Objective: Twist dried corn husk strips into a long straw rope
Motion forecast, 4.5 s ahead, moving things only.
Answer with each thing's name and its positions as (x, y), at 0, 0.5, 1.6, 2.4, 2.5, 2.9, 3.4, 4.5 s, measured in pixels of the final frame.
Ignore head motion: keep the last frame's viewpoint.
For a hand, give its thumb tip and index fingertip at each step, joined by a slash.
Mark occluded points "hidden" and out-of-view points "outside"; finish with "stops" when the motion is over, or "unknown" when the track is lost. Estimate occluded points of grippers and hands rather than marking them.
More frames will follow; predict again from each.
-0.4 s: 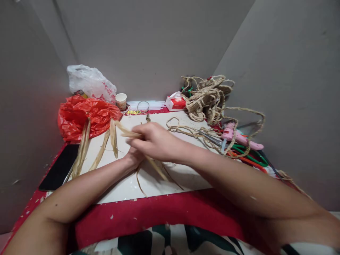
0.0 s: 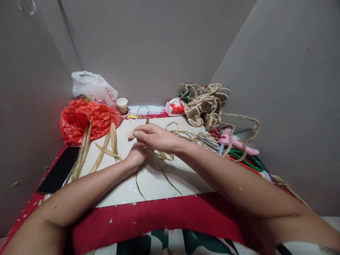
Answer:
braided corn husk rope: (148, 123) (153, 137) (156, 140) (157, 141) (157, 141) (157, 139) stops
left hand: (154, 141)/(154, 144) (156, 145)/(154, 149) (160, 145)/(157, 148) (162, 148)/(157, 149) (162, 148)/(158, 149) (158, 145)/(156, 147) (159, 145)/(156, 147) (157, 146)/(155, 149)
right hand: (132, 134)/(130, 142) (158, 144)/(160, 147) (161, 148)/(159, 149) (160, 148)/(160, 153) (160, 148)/(160, 153) (160, 146)/(162, 153) (160, 145)/(162, 153) (156, 148)/(154, 154)

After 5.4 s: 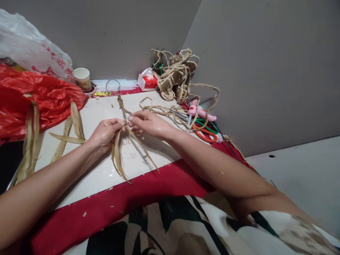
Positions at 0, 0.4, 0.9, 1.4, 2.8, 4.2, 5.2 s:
left hand: (129, 125)/(126, 128) (130, 123)/(126, 125) (130, 122)/(127, 123) (129, 122)/(129, 123) (131, 129)/(129, 134) (135, 132)/(130, 138) (130, 134)/(129, 140)
right hand: (129, 117)/(130, 124) (122, 128)/(126, 132) (125, 127)/(126, 131) (126, 124)/(130, 130) (128, 131)/(130, 133) (130, 146)/(132, 151) (127, 130)/(133, 137)

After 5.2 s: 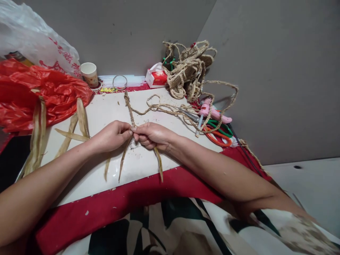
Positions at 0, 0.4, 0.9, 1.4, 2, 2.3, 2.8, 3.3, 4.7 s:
braided corn husk rope: (132, 120) (134, 121) (142, 116) (142, 114) (146, 114) (147, 116) (145, 119) (140, 119) (135, 119)
left hand: (134, 134)/(133, 140) (136, 145)/(132, 143) (146, 184)/(116, 192) (102, 135)/(94, 157) (155, 164)/(142, 139) (190, 189)/(174, 154) outside/(126, 214) unknown
right hand: (132, 129)/(138, 137) (133, 131)/(140, 138) (145, 123)/(150, 125) (145, 121)/(151, 122) (151, 113)/(157, 113) (150, 114)/(159, 114) (145, 123)/(150, 123) (142, 125)/(147, 125) (139, 134)/(141, 142)

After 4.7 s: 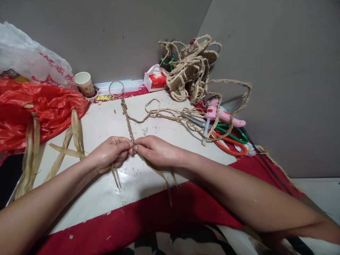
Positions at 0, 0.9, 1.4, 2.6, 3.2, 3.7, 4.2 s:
left hand: (133, 143)/(132, 152) (137, 145)/(134, 153) (137, 143)/(131, 152) (134, 181)/(135, 181) (134, 148)/(133, 156) (136, 148)/(134, 157) (137, 146)/(130, 159)
right hand: (136, 148)/(138, 157) (139, 179)/(143, 182) (128, 142)/(137, 154) (132, 150)/(136, 155) (135, 149)/(139, 155) (140, 150)/(145, 158) (137, 165)/(138, 169)

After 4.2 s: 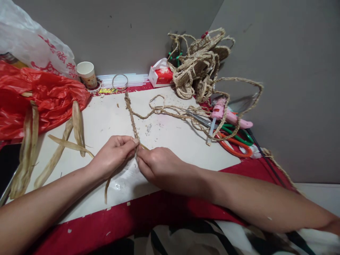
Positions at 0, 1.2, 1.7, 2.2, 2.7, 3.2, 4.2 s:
braided corn husk rope: (134, 128) (135, 131) (135, 130) (134, 129) (128, 131) (119, 117) (130, 129)
dried corn husk strip: (71, 145) (71, 145) (71, 145) (71, 145) (71, 145) (74, 148) (170, 171)
left hand: (141, 142)/(133, 155) (137, 158)/(133, 163) (137, 151)/(136, 153) (137, 147)/(135, 154) (138, 145)/(133, 156) (135, 144)/(141, 137) (141, 144)/(132, 155)
right hand: (140, 161)/(140, 165) (137, 148)/(149, 155) (136, 147)/(140, 153) (136, 148)/(139, 156) (133, 131)/(131, 128) (55, 148)/(60, 143) (146, 153)/(148, 155)

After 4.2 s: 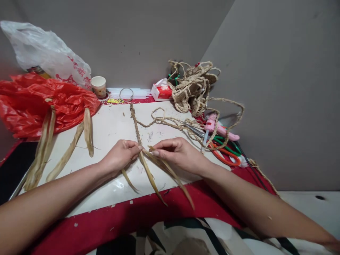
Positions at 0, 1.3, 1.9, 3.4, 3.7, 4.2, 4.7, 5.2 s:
dried corn husk strip: (171, 171) (166, 177) (167, 180) (133, 181) (130, 181) (123, 203) (140, 155) (113, 185)
left hand: (146, 147)/(138, 156) (147, 145)/(137, 157) (146, 149)/(141, 156) (142, 151)/(142, 151) (139, 152)/(139, 157) (133, 169)/(138, 163) (150, 170)/(145, 177) (145, 153)/(141, 159)
right hand: (152, 154)/(152, 156) (144, 152)/(147, 150) (148, 153)/(149, 160) (138, 147)/(146, 158) (141, 151)/(142, 160) (142, 152)/(153, 160) (142, 153)/(144, 159) (143, 153)/(147, 159)

